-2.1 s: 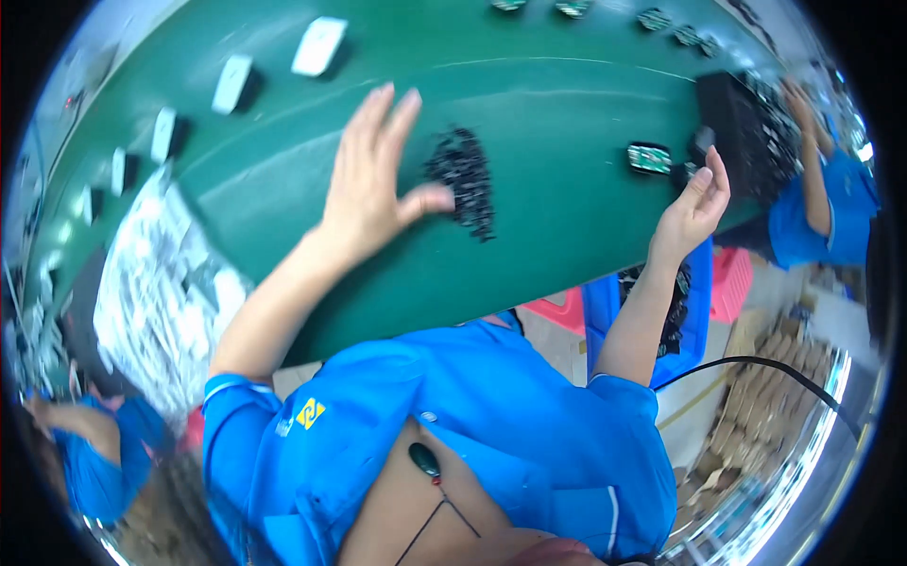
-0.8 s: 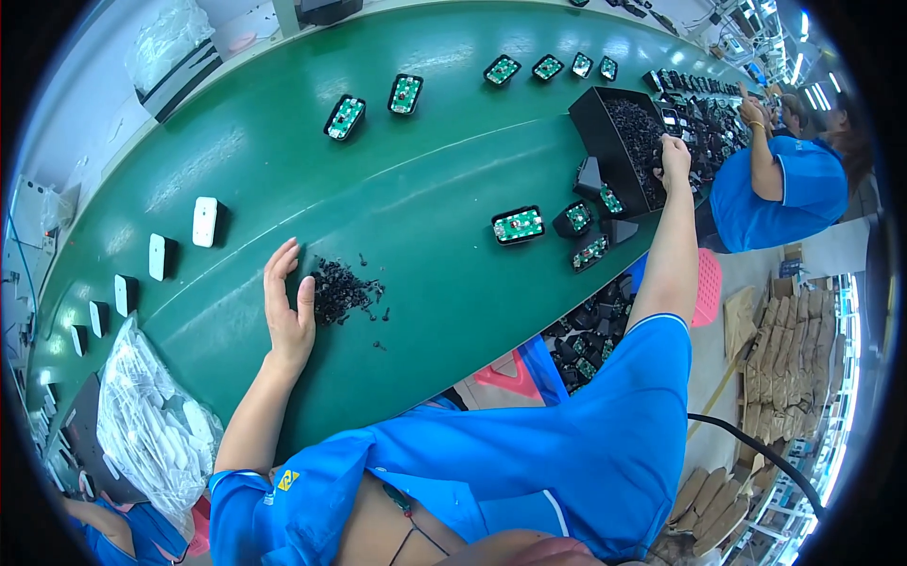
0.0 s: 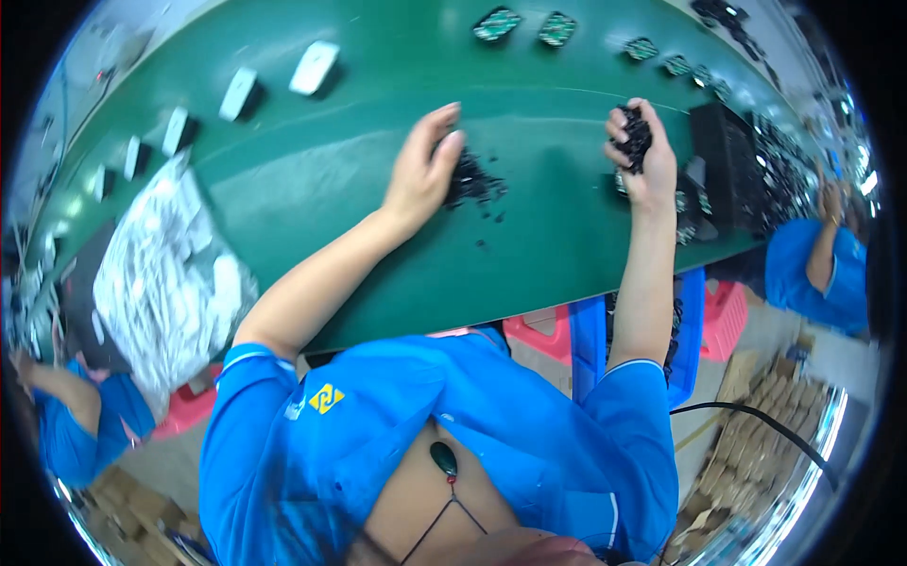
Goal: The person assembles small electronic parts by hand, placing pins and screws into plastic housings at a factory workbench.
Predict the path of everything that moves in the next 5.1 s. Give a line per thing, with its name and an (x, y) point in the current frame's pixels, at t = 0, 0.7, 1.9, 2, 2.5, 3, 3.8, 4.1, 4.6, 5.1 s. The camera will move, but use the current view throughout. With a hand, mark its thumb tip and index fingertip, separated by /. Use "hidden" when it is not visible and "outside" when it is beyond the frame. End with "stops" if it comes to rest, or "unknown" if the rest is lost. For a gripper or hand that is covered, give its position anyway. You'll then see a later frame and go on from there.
white plastic cover: hidden hidden hidden hidden (201, 268) (343, 256) (392, 208) (393, 216) (394, 248) (359, 203)
small black pin: hidden hidden hidden hidden hidden hidden (397, 230) (395, 239) (385, 186) (366, 202)
left hand: (458, 137)/(454, 109) (398, 133)/(418, 125) (258, 292)/(225, 252) (256, 291)/(224, 250) (203, 283)/(193, 263) (314, 265)/(331, 245) (386, 239)/(389, 231) (383, 247)/(390, 238) (382, 240)/(392, 232) (355, 218)/(353, 197)
right hand: (646, 105)/(632, 107) (474, 132)/(479, 125) (456, 114)/(457, 107) (454, 116)/(452, 109) (448, 111)/(454, 108) (392, 192)/(400, 188) (406, 234)/(407, 227) (403, 238)/(406, 232) (396, 197)/(399, 190) (377, 216)/(382, 207)

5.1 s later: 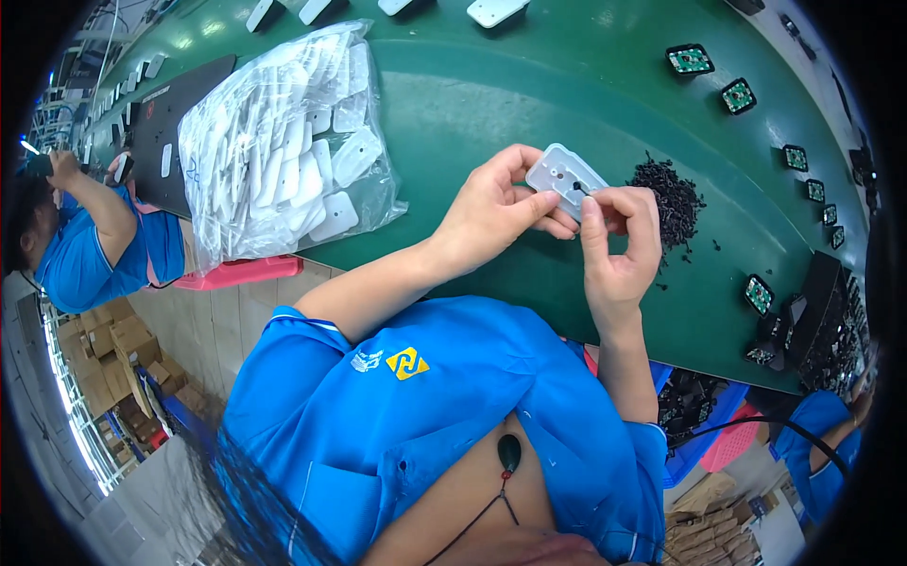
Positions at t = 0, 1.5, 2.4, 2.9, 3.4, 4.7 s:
white plastic cover: (567, 181) (580, 212) (587, 210) (577, 207) (525, 148) hidden
black housing with green circuit board: (690, 59) (690, 59) (690, 59) (690, 59) (647, 30) (498, 145)
small black pin: (580, 187) hidden hidden (566, 204) (520, 142) hidden
left hand: (559, 194)/(560, 171) (567, 210)/(565, 211) (571, 213)/(570, 209) (545, 189)/(563, 184) (516, 129)/(516, 115) (481, 163)/(514, 125)
right hand: (583, 206)/(594, 201) (577, 223)/(590, 211) (591, 220)/(627, 199) (570, 212)/(579, 202) (658, 45)/(644, 18) (542, 160)/(530, 127)

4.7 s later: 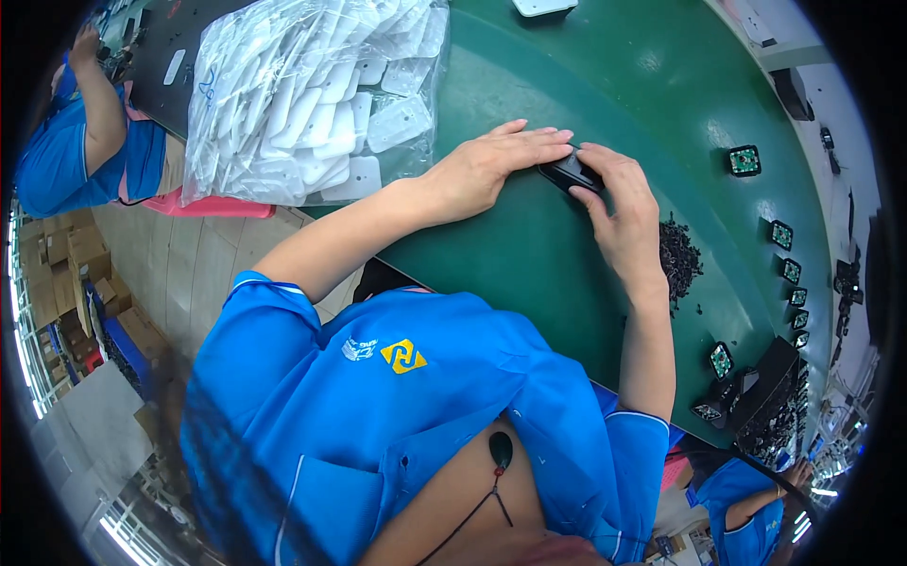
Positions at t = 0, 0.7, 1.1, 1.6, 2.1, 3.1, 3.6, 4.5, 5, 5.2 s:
white plastic cover: hidden hidden hidden hidden hidden (619, 46) (599, 33) stops
white plastic cover: hidden hidden hidden hidden hidden hidden hidden hidden (538, 211) (568, 238)
small black pin: hidden hidden hidden hidden hidden hidden hidden (670, 220) (573, 193) (584, 214)
left hand: (523, 171)/(571, 148) (516, 167)/(562, 154) (514, 148)/(566, 150) (511, 151)/(560, 157) (520, 171)/(564, 156) (594, 41)/(566, 21) (361, 102)/(378, 72) (413, 145)/(413, 103) (526, 188)/(560, 160) (572, 217)/(592, 207)
right hand: (582, 189)/(585, 156) (585, 188)/(581, 157) (583, 190)/(585, 159) (579, 191)/(578, 161) (580, 189)/(577, 160) (700, 309)/(702, 309) (715, 299)/(717, 292) (670, 235)/(675, 230) (575, 208)/(581, 203) (585, 222)/(590, 219)

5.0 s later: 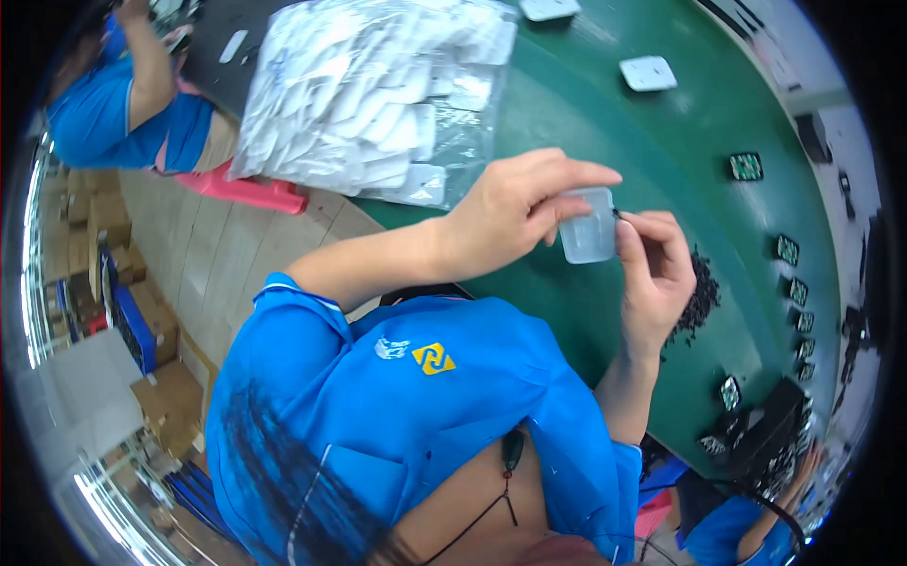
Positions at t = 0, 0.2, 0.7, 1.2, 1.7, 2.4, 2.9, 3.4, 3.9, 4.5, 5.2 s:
white plastic cover: (587, 225) (615, 254) (654, 241) (655, 243) (656, 248) (647, 263) (635, 262) (630, 268) (600, 194) (625, 191) hidden
black housing with green circuit board: (745, 167) (745, 167) (745, 167) (745, 167) (745, 167) (745, 167) (745, 167) (745, 167) (743, 146) (703, 203) (616, 190)
small black pin: (616, 214) (623, 235) (650, 244) (637, 242) (636, 251) hidden hidden hidden (589, 184) hidden hidden
left hand: (578, 203)/(610, 182) (613, 236)/(633, 227) (626, 242)/(633, 214) (624, 242)/(633, 238) (628, 257)/(634, 246) (624, 262)/(618, 260) (616, 259)/(615, 256) (615, 261)/(617, 258) (593, 165)/(594, 168) (602, 229)/(621, 169) (571, 175)/(607, 155)
right hand: (617, 227)/(623, 223) (624, 242)/(628, 240) (646, 260)/(656, 260) (639, 258)/(645, 263) (635, 260)/(641, 266) (637, 265)/(653, 264) (630, 272)/(643, 267) (623, 269)/(636, 259) (717, 173)/(719, 150) (693, 200)/(691, 184) (626, 221)/(632, 186)

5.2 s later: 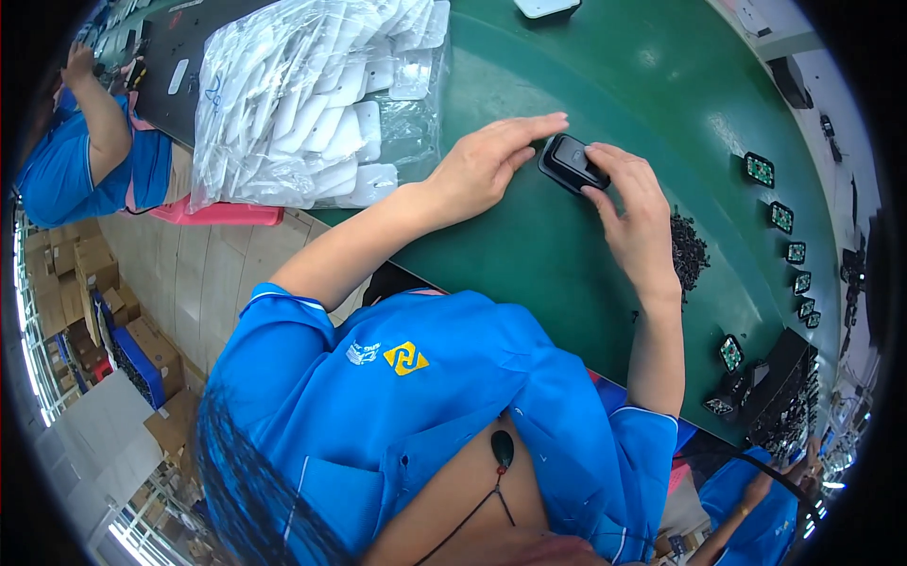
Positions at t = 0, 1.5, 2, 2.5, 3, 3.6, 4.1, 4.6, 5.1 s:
white plastic cover: hidden hidden hidden hidden (556, 238) (584, 266) (608, 214) (610, 211) (600, 229)
black housing with green circuit board: (571, 164) (649, 81) hidden hidden hidden (619, 55) stops
small black pin: hidden hidden hidden hidden (645, 227) (605, 234) (599, 218) (590, 197) (581, 179)
left hand: (527, 151)/(563, 125) (632, 52)/(617, 64) (572, 113)/(547, 96) (352, 78)/(348, 74) (560, 211)/(570, 196) (592, 241)/(596, 236) (584, 217)/(591, 212) (592, 225)/(589, 219) (586, 229)/(585, 226)
right hand: (594, 191)/(595, 153) (698, 267)/(703, 254) (710, 264)/(712, 261) (710, 275)/(715, 277) (654, 224)/(653, 221) (616, 238)/(623, 239) (601, 228)/(611, 233) (599, 221)/(604, 225) (597, 235)/(610, 225)

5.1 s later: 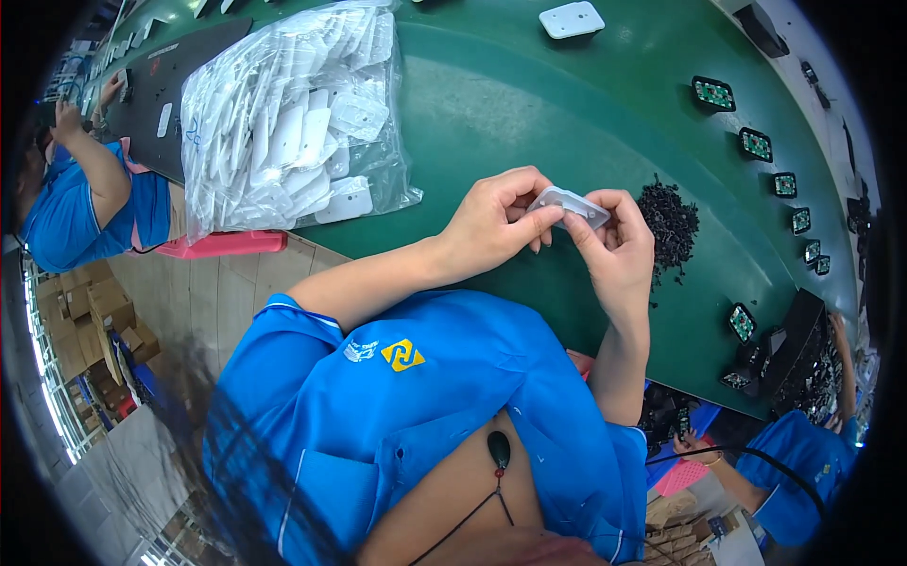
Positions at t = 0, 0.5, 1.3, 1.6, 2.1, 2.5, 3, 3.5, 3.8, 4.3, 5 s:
white plastic cover: (571, 208) (545, 153) (545, 139) (574, 176) (562, 182) (585, 179) (614, 175) (640, 172) (632, 74) (605, 45) (644, 70)
black housing with green circuit board: (713, 93) (713, 93) (641, 122) (643, 131) (587, 175) (576, 179) (587, 180) (656, 163) (632, 95) (610, 69) (642, 88)
small black pin: (548, 161) (539, 147) (544, 133) (573, 171) hidden hidden hidden hidden hidden hidden hidden
left hand: (556, 210)/(555, 208) (526, 125)/(531, 129) (522, 162)/(541, 113) (535, 174)/(577, 146) (519, 159)/(546, 124) (523, 163)/(554, 133) (543, 170)/(568, 147) (624, 154)/(627, 143) (621, 61)/(611, 67) (599, 38)/(582, 26) (548, 143)/(546, 101)
right hand: (570, 215)/(583, 203) (620, 137)/(643, 114) (630, 125)/(633, 101) (627, 140)/(647, 108) (599, 198)/(611, 163) (588, 202)/(593, 167) (588, 179)/(592, 149) (649, 171)/(659, 150) (726, 243)/(754, 233) (704, 386)/(710, 387) (735, 197)/(739, 187)

